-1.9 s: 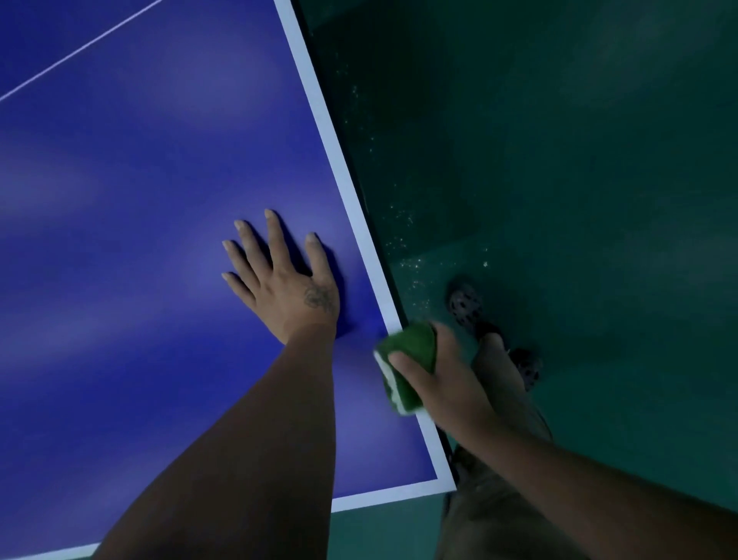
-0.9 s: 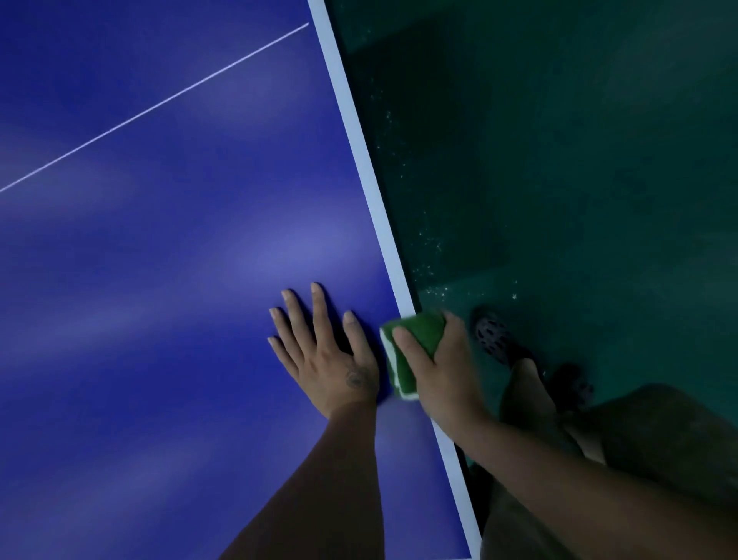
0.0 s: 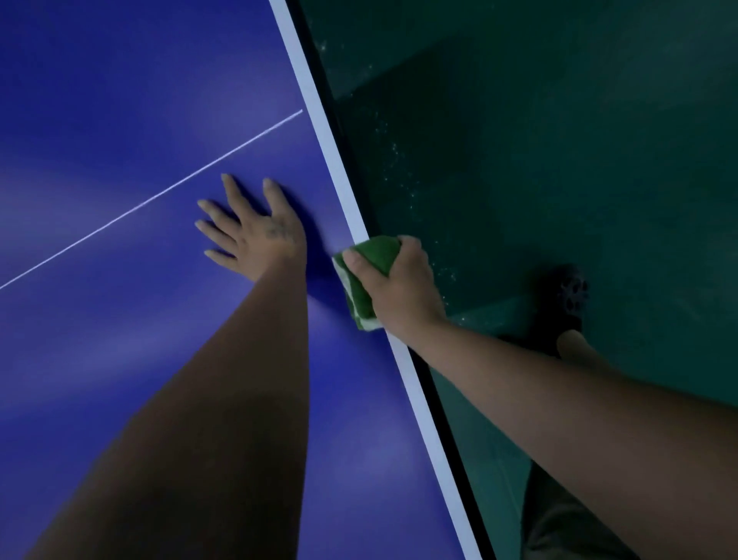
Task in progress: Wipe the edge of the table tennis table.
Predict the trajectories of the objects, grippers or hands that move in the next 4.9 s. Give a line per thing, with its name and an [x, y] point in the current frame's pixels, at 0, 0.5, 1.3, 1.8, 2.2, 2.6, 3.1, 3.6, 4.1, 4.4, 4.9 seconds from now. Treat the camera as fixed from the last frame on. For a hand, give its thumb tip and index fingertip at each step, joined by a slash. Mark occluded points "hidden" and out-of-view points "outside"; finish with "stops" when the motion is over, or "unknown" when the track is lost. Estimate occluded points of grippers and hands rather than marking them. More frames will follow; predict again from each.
folded green and white cloth: [368, 281] [377, 299] [360, 238] [305, 91] [326, 153] [296, 62] [297, 68] outside outside outside outside
left hand: [264, 185]/[222, 182] [262, 182]/[218, 183] [262, 186]/[221, 184] [263, 187]/[222, 183] [261, 192]/[222, 186] [250, 179]/[222, 179] outside outside outside outside outside
right hand: [344, 250]/[388, 240] [360, 270]/[397, 265] [339, 209]/[377, 209] [277, 54]/[324, 68] [292, 122]/[352, 125] [264, 25]/[318, 40] [266, 23]/[328, 49] outside outside outside outside

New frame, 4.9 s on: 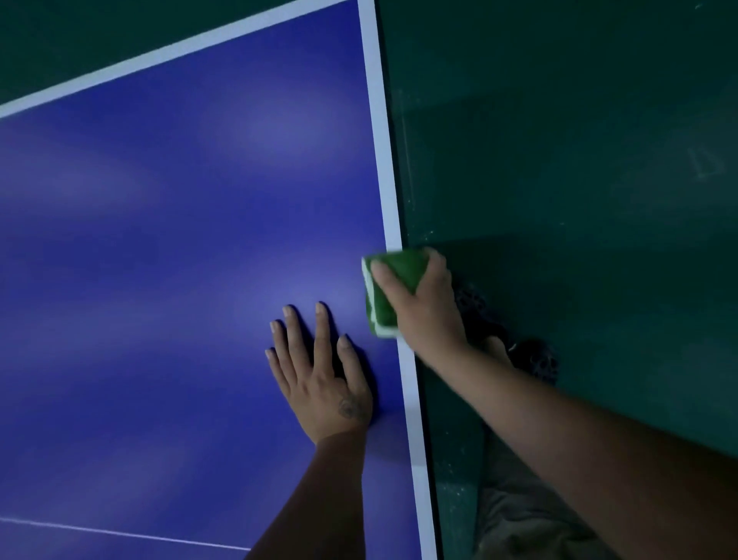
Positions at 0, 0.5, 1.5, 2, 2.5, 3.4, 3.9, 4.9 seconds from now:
folded green and white cloth: [395, 291] [399, 322] [381, 181] [366, 48] [370, 47] outside [282, 25] [196, 62]
left hand: [334, 341]/[313, 310] [334, 328]/[309, 299] [284, 110]/[253, 87] [246, 76]/[203, 87] [220, 64]/[185, 90] [221, 67]/[187, 89] [221, 76]/[191, 95] [121, 132]/[104, 170]
right hand: [374, 262]/[420, 247] [383, 303]/[421, 279] [358, 136]/[404, 152] [341, 3]/[389, 21] [346, 13]/[394, 28] outside [248, 20]/[263, 23] [163, 63]/[188, 60]

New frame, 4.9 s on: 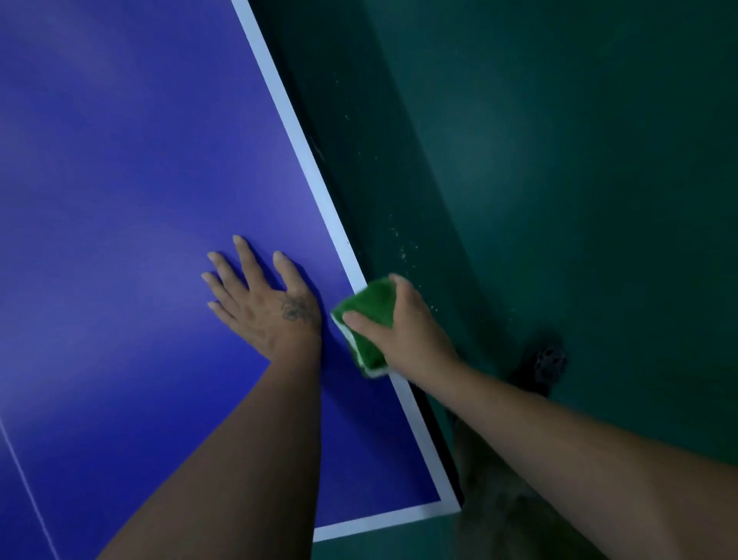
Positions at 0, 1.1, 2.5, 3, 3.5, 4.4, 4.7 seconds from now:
folded green and white cloth: [368, 324] [361, 296] [337, 239] [253, 51] [247, 33] outside outside
left hand: [273, 259]/[231, 245] [273, 260]/[232, 247] outside outside outside outside outside
right hand: [344, 312]/[388, 274] [333, 281]/[377, 252] [315, 222]/[356, 201] [220, 7]/[283, 22] [221, 5]/[278, 5] outside outside

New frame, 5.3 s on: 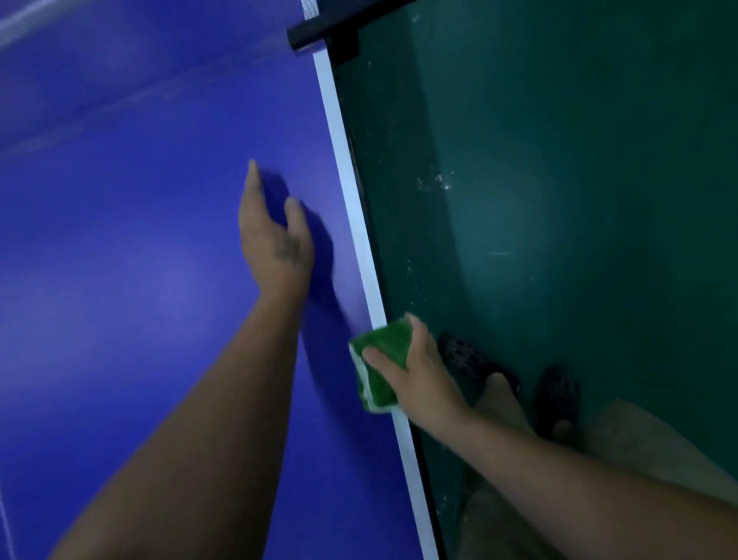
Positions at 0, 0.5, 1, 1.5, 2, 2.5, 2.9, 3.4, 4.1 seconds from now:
folded green and white cloth: [382, 364] [360, 271] [355, 228] [334, 129] [354, 198] [344, 162] [362, 223] [331, 143] [404, 104]
left hand: [285, 201]/[247, 173] [284, 120]/[247, 97] [272, 127]/[254, 103] [271, 141]/[254, 103] [271, 141]/[255, 102] [271, 143]/[259, 103] [263, 174]/[252, 134] [255, 208]/[242, 181] [289, 190]/[261, 171]
right hand: [364, 344]/[403, 307] [339, 235]/[382, 229] [337, 201]/[376, 195] [313, 86]/[346, 110] [331, 176]/[369, 166] [324, 130]/[361, 131] [342, 189]/[374, 190] [285, 120]/[350, 117] [362, 90]/[405, 67]

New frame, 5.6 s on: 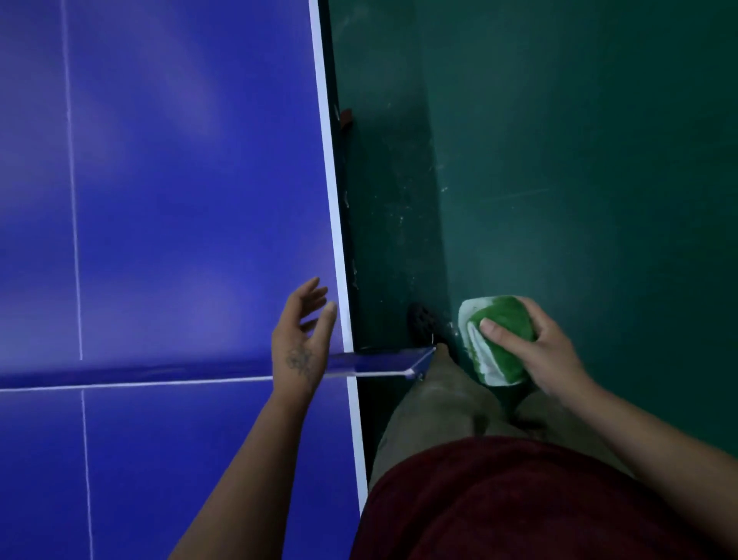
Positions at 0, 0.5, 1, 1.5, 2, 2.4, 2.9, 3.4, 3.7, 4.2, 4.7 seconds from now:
folded green and white cloth: [496, 338] [374, 295] [356, 294] [345, 307] [336, 268] [335, 209] [337, 264] [332, 216] [336, 234] [322, 101] [327, 158]
left hand: [330, 304]/[320, 282] [300, 225]/[282, 203] [286, 203]/[267, 184] [285, 203]/[266, 185] [285, 203]/[267, 186] [283, 204]/[267, 186] [283, 204]/[268, 186] [279, 169]/[259, 153] [289, 101]/[265, 89] [280, 101]/[260, 91] [280, 102]/[260, 91]
right hand: [478, 329]/[490, 310] [357, 278]/[384, 277] [348, 281]/[366, 279] [347, 292]/[361, 286] [326, 250]/[355, 242] [317, 192]/[354, 188] [322, 241]/[357, 244] [317, 205]/[352, 192] [326, 218]/[353, 212] [310, 70]/[342, 88] [315, 134]/[347, 146]

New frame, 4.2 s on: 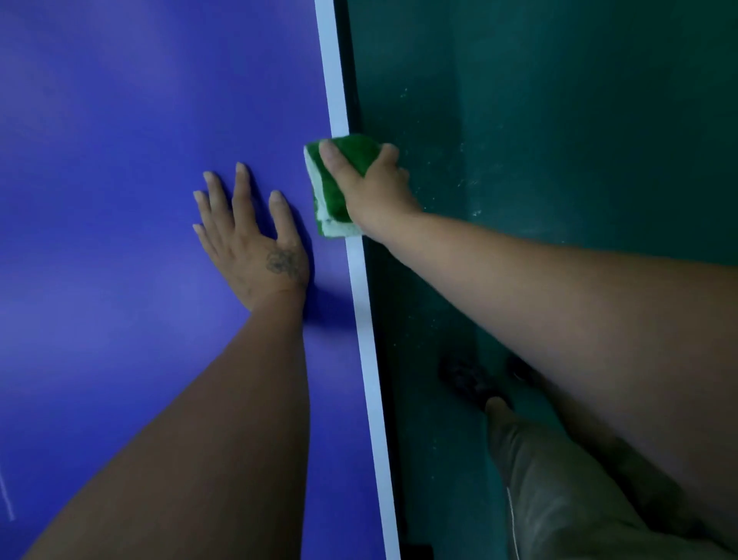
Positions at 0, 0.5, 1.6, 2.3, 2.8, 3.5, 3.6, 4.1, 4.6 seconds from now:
folded green and white cloth: [343, 185] [358, 305] [338, 140] [328, 34] outside outside outside outside outside
left hand: [268, 195]/[230, 171] [268, 196]/[230, 170] [267, 198]/[233, 171] outside outside outside outside outside outside
right hand: [323, 143]/[373, 153] [340, 280]/[384, 258] [318, 89]/[364, 107] outside/[357, 19] outside outside outside outside outside

